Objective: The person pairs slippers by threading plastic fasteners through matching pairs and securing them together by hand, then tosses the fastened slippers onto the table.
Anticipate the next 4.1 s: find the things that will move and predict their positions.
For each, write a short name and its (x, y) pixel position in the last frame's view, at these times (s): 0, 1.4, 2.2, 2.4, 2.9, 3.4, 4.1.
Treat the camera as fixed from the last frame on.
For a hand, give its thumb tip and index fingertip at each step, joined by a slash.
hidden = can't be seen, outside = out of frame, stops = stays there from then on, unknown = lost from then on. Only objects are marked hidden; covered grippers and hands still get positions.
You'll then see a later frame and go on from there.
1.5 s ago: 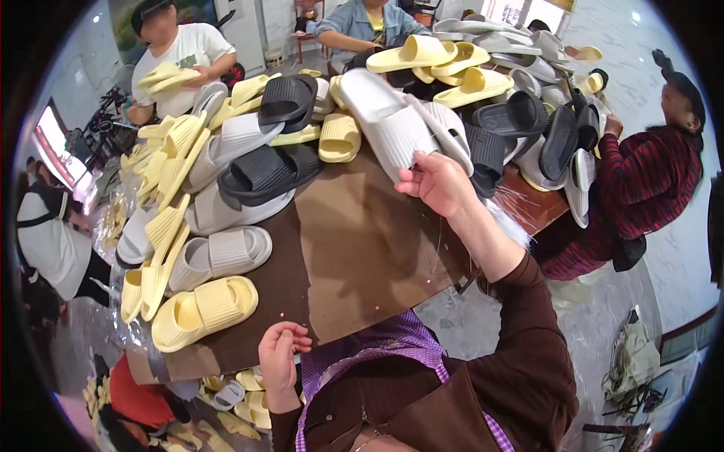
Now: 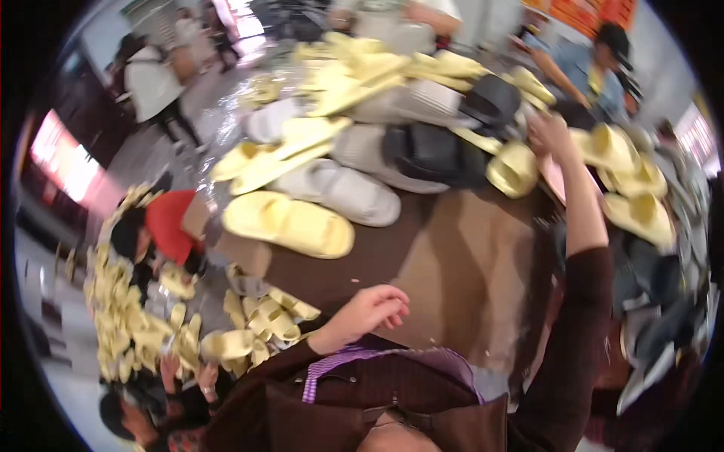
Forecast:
black ribbed slipper: (490, 102) (515, 99) (378, 248) (384, 278) (398, 276) (446, 219) (430, 265)
black ribbed slipper: (494, 112) (521, 108) (369, 274) (375, 302) (385, 295) (365, 298) (430, 321)
left hand: (387, 300)/(395, 300) (341, 305)/(347, 302) (276, 229)/(289, 215) (298, 259)/(310, 243) (331, 304)/(340, 296) (341, 325)/(347, 312) (395, 317)/(418, 284)
right hand: (519, 108)/(519, 116) (532, 112)/(549, 106) (480, 247)/(461, 210) (467, 257)/(448, 233) (458, 228)/(454, 227) (497, 206)/(495, 204) (496, 313)/(495, 304)

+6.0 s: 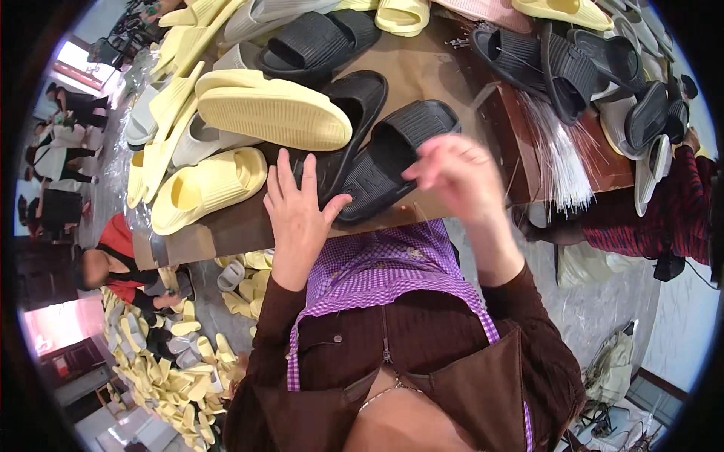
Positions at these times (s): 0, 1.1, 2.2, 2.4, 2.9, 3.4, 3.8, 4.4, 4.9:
black ribbed slipper: (394, 158) (394, 158) (394, 158) (394, 158) (394, 158) (432, 146) (430, 143) (427, 147) (411, 145)
nested pair of yellow slippers: (271, 111) (209, 44) (209, 51) stops
thin clear plastic fastener: hidden (416, 145) (418, 137) (416, 135) (399, 162) hidden hidden hidden hidden
left hand: (343, 194)/(309, 158) (206, 71)/(227, 33) (406, 180)/(399, 182) (401, 175)/(398, 183) (370, 172)/(362, 182) (415, 135)/(401, 142) (426, 126)/(415, 130) (412, 134)/(422, 128) (329, 114)/(342, 102)
right hand: (447, 149)/(432, 146) (421, 170)/(415, 161) (413, 150)/(411, 154) (412, 151)/(411, 154) (416, 181)/(415, 190) (471, 101)/(473, 100) (442, 83)/(443, 81) (449, 79)/(444, 70) (447, 77)/(439, 67)

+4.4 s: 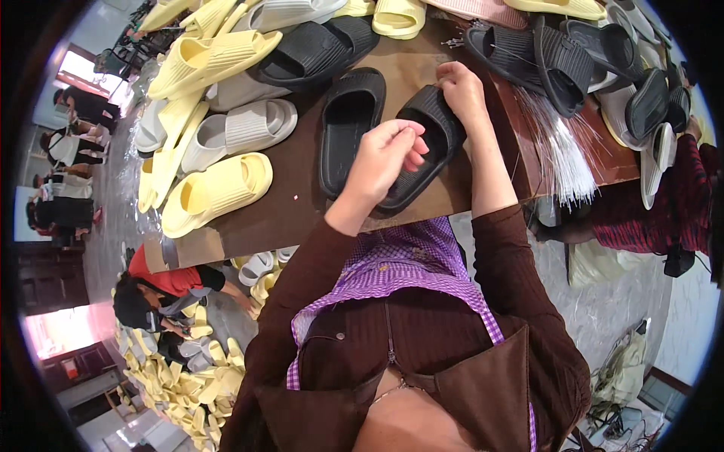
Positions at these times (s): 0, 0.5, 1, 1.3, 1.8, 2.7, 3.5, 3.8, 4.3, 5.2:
black ribbed slipper: (350, 127) (350, 127) (350, 127) (350, 127) (353, 121) (352, 119) (335, 192) stops
black ribbed slipper: (424, 145) (408, 143) (408, 143) (408, 143) (408, 143) (398, 145) (387, 186) stops
thin clear plastic fastener: hidden hidden (370, 145) (366, 161) (383, 130) (362, 50) (342, 80) (338, 87) (342, 91) (345, 93)
left hand: (409, 133)/(419, 127) (327, 117)/(340, 105) (355, 128)/(358, 136) (351, 146)/(353, 155) (359, 107)/(362, 113) (357, 105)/(360, 105) (332, 99)/(337, 98) (331, 94)/(337, 92) (334, 94)/(339, 90) (339, 97)/(344, 95)
right hand: (446, 79)/(441, 69) (444, 76)/(436, 67) (426, 64)/(425, 53) (421, 70)/(425, 57) (404, 67)/(405, 61) (367, 60)/(367, 58) (352, 87)/(349, 85) (356, 92)/(354, 90) (357, 99)/(355, 93) (358, 99)/(356, 93)

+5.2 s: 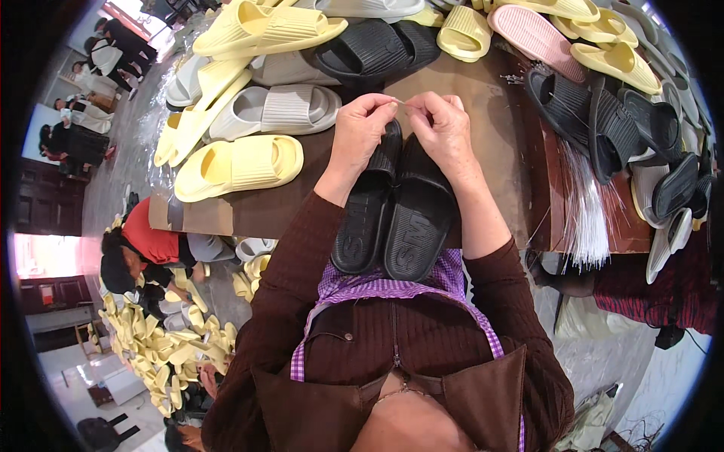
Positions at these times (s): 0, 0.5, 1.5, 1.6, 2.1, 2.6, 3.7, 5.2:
black ribbed slipper: (365, 203) (366, 206) (365, 178) (367, 173) (396, 154) hidden (665, 71) (665, 71)
black ribbed slipper: (420, 209) (419, 211) (431, 189) (431, 188) (402, 170) hidden (669, 81) (669, 81)
yellow ribbed slipper: hidden hidden hidden hidden hidden hidden outside (391, 127)
yellow ribbed slipper: hidden hidden hidden hidden hidden hidden outside (374, 148)
left hand: (393, 105)/(398, 104) (396, 112)/(401, 111) (347, 222)/(352, 196) (345, 218)/(350, 192) (373, 192)/(375, 170) (365, 183)/(373, 174) (289, 205)/(290, 195) (275, 150)/(283, 132)
right hand: (411, 112)/(411, 106) (408, 113)/(409, 107) (448, 226)/(462, 202) (454, 221)/(459, 203) (431, 197)/(429, 191) unknown

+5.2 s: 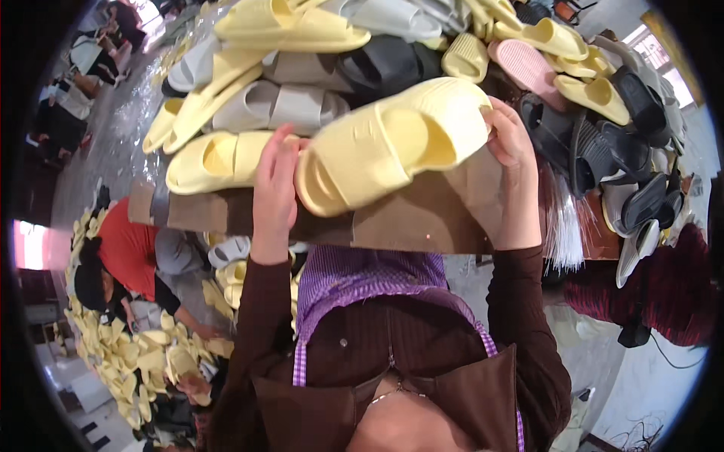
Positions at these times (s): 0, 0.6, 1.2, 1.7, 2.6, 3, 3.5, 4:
yellow ribbed slipper: (398, 138) (375, 159) (367, 140) (336, 147) (374, 176) (365, 167) stops
yellow ribbed slipper: (380, 156) (381, 191) (391, 172) (443, 205) (437, 186) stops
left hand: (292, 146)/(297, 130) (368, 167)/(353, 127) (349, 153)/(335, 133) (316, 141)/(308, 112) (351, 178)/(351, 154) (360, 183)/(360, 164) (454, 207)/(464, 187) (448, 193)/(453, 191)
right hand: (482, 108)/(470, 100) (417, 97)/(409, 88) (441, 217)/(447, 184) (495, 168)/(491, 145) (526, 241)/(525, 226) (530, 228)/(525, 213) (474, 209)/(472, 195) (495, 189)/(499, 160)

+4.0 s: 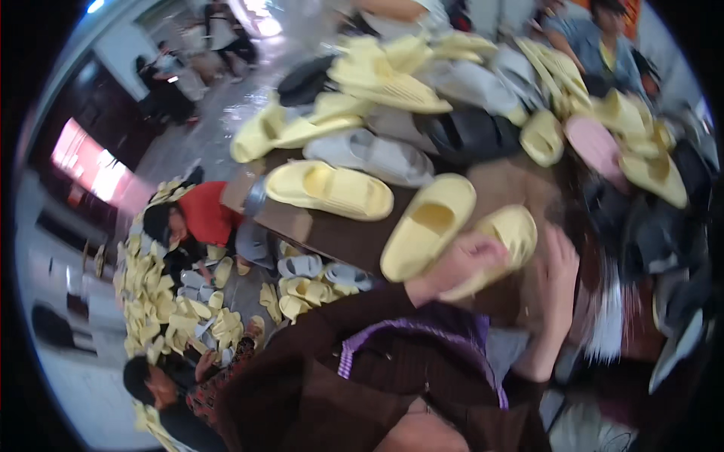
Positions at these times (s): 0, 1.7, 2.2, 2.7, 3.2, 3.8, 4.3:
yellow ribbed slipper: (493, 249) (492, 250) (488, 255) (485, 249) (474, 251) stops
thin clear plastic fastener: hidden (415, 282) (421, 271) (427, 257) (434, 243) (448, 243) (447, 247)
left hand: (498, 257)/(503, 256) (496, 241)/(496, 245) (499, 238)/(498, 237) (454, 233)/(468, 227) (398, 217)/(409, 218) (434, 229)/(436, 236) (431, 238)/(430, 246)
right hand: (543, 261)/(551, 233) (535, 211)/(537, 206) (507, 207)/(509, 199) (522, 200)/(523, 195) (528, 199)/(528, 196) (516, 196)/(516, 194) (515, 202)/(516, 198)

